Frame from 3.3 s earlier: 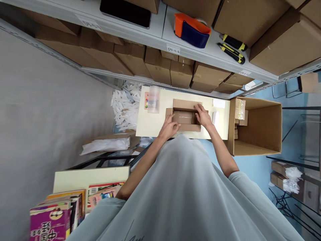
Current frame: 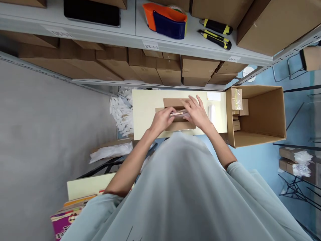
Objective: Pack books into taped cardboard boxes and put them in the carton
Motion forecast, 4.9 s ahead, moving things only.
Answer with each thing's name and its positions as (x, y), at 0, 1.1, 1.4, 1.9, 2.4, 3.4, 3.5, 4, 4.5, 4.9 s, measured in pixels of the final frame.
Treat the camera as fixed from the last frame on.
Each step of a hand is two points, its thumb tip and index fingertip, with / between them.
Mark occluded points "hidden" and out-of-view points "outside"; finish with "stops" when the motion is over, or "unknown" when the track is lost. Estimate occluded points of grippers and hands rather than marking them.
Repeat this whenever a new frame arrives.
orange and blue tape dispenser: (166, 21) (166, 21) (166, 21) (166, 21) (166, 21) (166, 21) (166, 21) (166, 21) (159, 21) (165, 90)
left hand: (173, 116)/(175, 114) (175, 114)/(178, 115) (160, 118)/(155, 113) (175, 131)/(175, 119) (174, 116)/(165, 96) (168, 114)/(167, 112) (166, 114)/(166, 112) (164, 50)/(168, 50) (161, 60)/(160, 53) (163, 109)/(163, 106)
right hand: (182, 115)/(179, 102) (186, 112)/(184, 113) (201, 115)/(202, 112) (191, 130)/(188, 120) (192, 113)/(197, 97) (191, 113)/(191, 112) (191, 113)/(190, 112) (174, 40)/(173, 26) (167, 39)/(166, 30) (162, 104)/(164, 99)

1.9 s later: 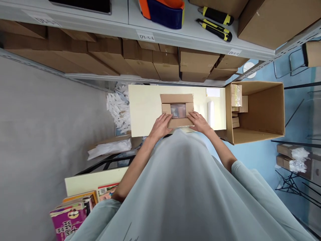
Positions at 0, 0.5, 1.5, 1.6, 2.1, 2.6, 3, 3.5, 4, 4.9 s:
orange and blue tape dispenser: (162, 12) (162, 12) (162, 12) (162, 12) (162, 12) (153, 7) (162, 84) (165, 115) (166, 120) (174, 115)
left hand: (173, 127)/(173, 115) (172, 112)/(162, 91) (165, 110)/(164, 108) (164, 110)/(164, 108) (160, 40)/(164, 40) (156, 51)/(155, 43) (159, 105)/(159, 101) (143, 111)/(148, 108) (153, 113)/(155, 114) (150, 112)/(152, 114)
right hand: (189, 126)/(186, 116) (190, 109)/(195, 92) (190, 110)/(189, 108) (189, 110)/(188, 108) (170, 29)/(169, 13) (163, 28)/(162, 17) (157, 98)/(159, 94) (161, 124)/(165, 120) (165, 127)/(169, 123) (174, 122)/(183, 123)

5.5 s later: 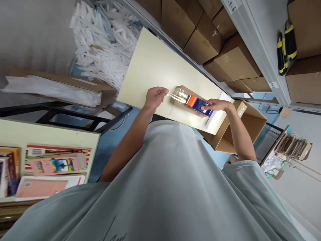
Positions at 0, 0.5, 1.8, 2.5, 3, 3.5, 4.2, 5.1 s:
small cardboard box with white label: (190, 100) (190, 101) (188, 103) (189, 104) (198, 108) (198, 108) (194, 106) (196, 102)
orange and blue tape dispenser: (199, 105) (197, 105) (212, 117) (203, 113) (229, 83) (257, 0) (258, 13) (258, 13)
left hand: (167, 91)/(167, 92) (175, 94)/(169, 89) (176, 94)/(173, 92) (179, 95)/(177, 95) (231, 85)/(230, 86) (262, 40)/(273, 30) (186, 100)/(176, 89) (173, 99)/(173, 93)
right hand: (200, 111)/(205, 115) (197, 110)/(204, 112) (220, 111)/(220, 117) (206, 118)/(206, 118) (237, 90)/(235, 92) (273, 22)/(271, 12) (197, 106)/(207, 104) (201, 112)/(202, 109)

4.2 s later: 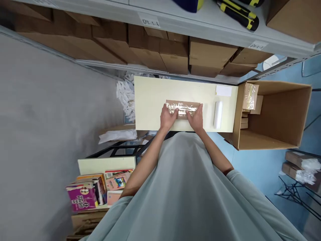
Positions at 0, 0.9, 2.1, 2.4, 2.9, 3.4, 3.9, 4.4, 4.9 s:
small cardboard box with white label: (183, 110) (178, 106) (165, 102) (161, 98) stops
orange and blue tape dispenser: (190, 4) (190, 4) (190, 4) (190, 4) outside (176, 104) (176, 110) (181, 121) (188, 126)
left hand: (177, 108)/(166, 102) (161, 112)/(161, 107) (153, 108)/(150, 97) (153, 70)/(151, 52) (167, 79)/(169, 64) (175, 120)/(173, 119) (171, 126)/(168, 122) (166, 124)/(167, 121) (176, 126)/(175, 124)
right hand: (187, 109)/(201, 102) (191, 113)/(194, 109) (176, 113)/(181, 103) (180, 40)/(185, 13) outside (174, 116)/(173, 112) (171, 125)/(172, 119) (185, 128)/(186, 124) (193, 132)/(193, 126)

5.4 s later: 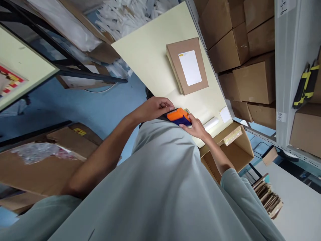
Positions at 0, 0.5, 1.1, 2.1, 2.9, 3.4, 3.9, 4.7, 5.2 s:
small cardboard box with white label: (188, 66) (188, 66) (188, 66) (188, 66) (192, 65) (197, 68) (198, 66) (195, 75) (188, 82)
orange and blue tape dispenser: (179, 117) (189, 126) (194, 117) (189, 114) (184, 116) (182, 112) (187, 111) (200, 107) (175, 108)
left hand: (176, 109)/(173, 110) (171, 103)/(170, 107) (171, 83)/(170, 85) (194, 80)/(184, 72) (190, 78)/(181, 73) (195, 81)/(187, 59) (200, 88)/(188, 62) (184, 96)/(187, 65) (199, 97)/(199, 70)
right hand: (180, 125)/(186, 122) (190, 132)/(195, 129) (190, 122)/(196, 122) (185, 118)/(190, 119) (179, 120)/(183, 120) (178, 117)/(183, 114) (182, 115)/(187, 112) (197, 112)/(201, 107) (178, 114)/(174, 110)

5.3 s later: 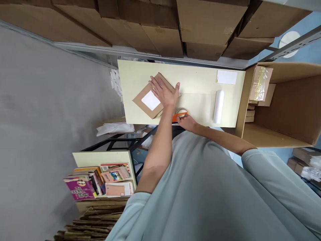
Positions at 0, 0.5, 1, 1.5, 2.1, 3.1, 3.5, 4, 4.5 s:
small cardboard box with white label: (154, 96) (154, 97) (148, 97) (143, 104) (144, 103) (133, 106) (133, 107) (133, 107) (143, 102)
orange and blue tape dispenser: (180, 116) (192, 110) (186, 102) (177, 113) (198, 92) (172, 59) outside outside hidden
left hand: (180, 86)/(159, 74) (177, 90)/(158, 75) (171, 101)/(163, 84) (168, 102)/(166, 101) (169, 103)/(167, 103) (166, 94)/(164, 89) outside (165, 83)/(158, 69) (166, 105)/(158, 96)
right hand: (182, 119)/(179, 118) (196, 114)/(194, 109) (191, 106)/(188, 100) (181, 116)/(176, 112) (200, 98)/(201, 92) (172, 65)/(182, 61) outside outside (170, 103)/(168, 99)

